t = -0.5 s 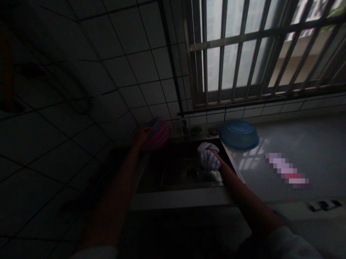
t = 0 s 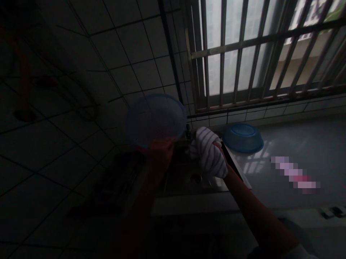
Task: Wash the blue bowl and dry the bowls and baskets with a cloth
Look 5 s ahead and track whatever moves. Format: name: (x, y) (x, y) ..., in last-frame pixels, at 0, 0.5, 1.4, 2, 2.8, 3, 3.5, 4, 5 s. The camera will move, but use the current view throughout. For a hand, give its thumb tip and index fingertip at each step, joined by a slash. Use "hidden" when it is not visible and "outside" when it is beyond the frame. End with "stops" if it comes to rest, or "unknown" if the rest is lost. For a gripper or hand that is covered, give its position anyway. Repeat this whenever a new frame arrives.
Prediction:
striped white cloth: (210, 151) (215, 149) (207, 153) (206, 162) (196, 165) (214, 158) (194, 166) (207, 157) (207, 154)
blue perforated basket: (156, 123) (181, 156) (186, 163) (183, 169) (182, 178) (183, 161) (183, 178) (187, 169) (188, 162)
left hand: (175, 144)/(176, 139) (193, 161)/(194, 151) (173, 157)/(172, 150) (174, 162)/(170, 149) (181, 161)/(183, 152) (168, 158)/(168, 152) (182, 162)/(186, 154) (173, 160)/(173, 156) (177, 161)/(169, 148)
right hand: (207, 144)/(205, 148) (205, 152)/(207, 143) (204, 156)/(205, 154) (205, 162)/(203, 154) (202, 159)/(198, 152) (209, 158)/(208, 151) (199, 157)/(191, 154) (208, 155)/(207, 150) (207, 153)/(205, 149)

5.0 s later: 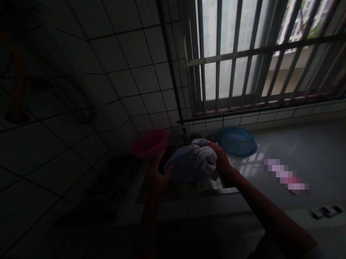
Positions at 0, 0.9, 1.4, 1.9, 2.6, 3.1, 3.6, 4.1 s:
striped white cloth: (204, 157) (190, 151) (184, 171) (187, 167) (191, 163) (192, 156) (191, 182) (193, 156)
blue perforated basket: (185, 165) (188, 170) (189, 172) (191, 165) (187, 166) (197, 172) (195, 174) (191, 176)
right hand: (204, 157)/(202, 153) (195, 151)/(190, 144) (191, 172)/(187, 168) unknown

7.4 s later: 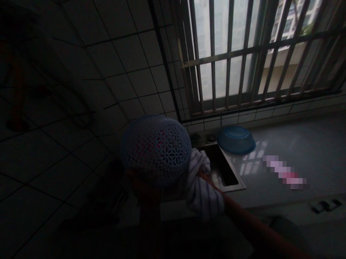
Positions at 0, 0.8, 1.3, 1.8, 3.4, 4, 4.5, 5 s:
striped white cloth: hidden (212, 205) (218, 178) (223, 158) (201, 158) (204, 153) (211, 151) (196, 156)
blue perforated basket: hidden (186, 153) (213, 146) (237, 139) stops
pink perforated basket: (148, 147) (148, 147) (148, 147) (148, 147) (177, 146) (179, 167) (179, 159) (176, 156)

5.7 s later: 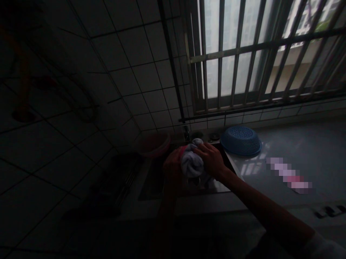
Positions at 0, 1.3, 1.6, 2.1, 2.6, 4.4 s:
striped white cloth: (192, 162) hidden (202, 162) (214, 147) hidden hidden
pink perforated basket: (182, 153) (182, 151) (183, 160) (185, 163) (202, 159) (168, 147)
left hand: (185, 159)/(186, 148) (167, 158)/(160, 153) (182, 163)/(182, 150) (171, 164)/(166, 155) (183, 162)/(184, 155) (153, 165)/(153, 157)

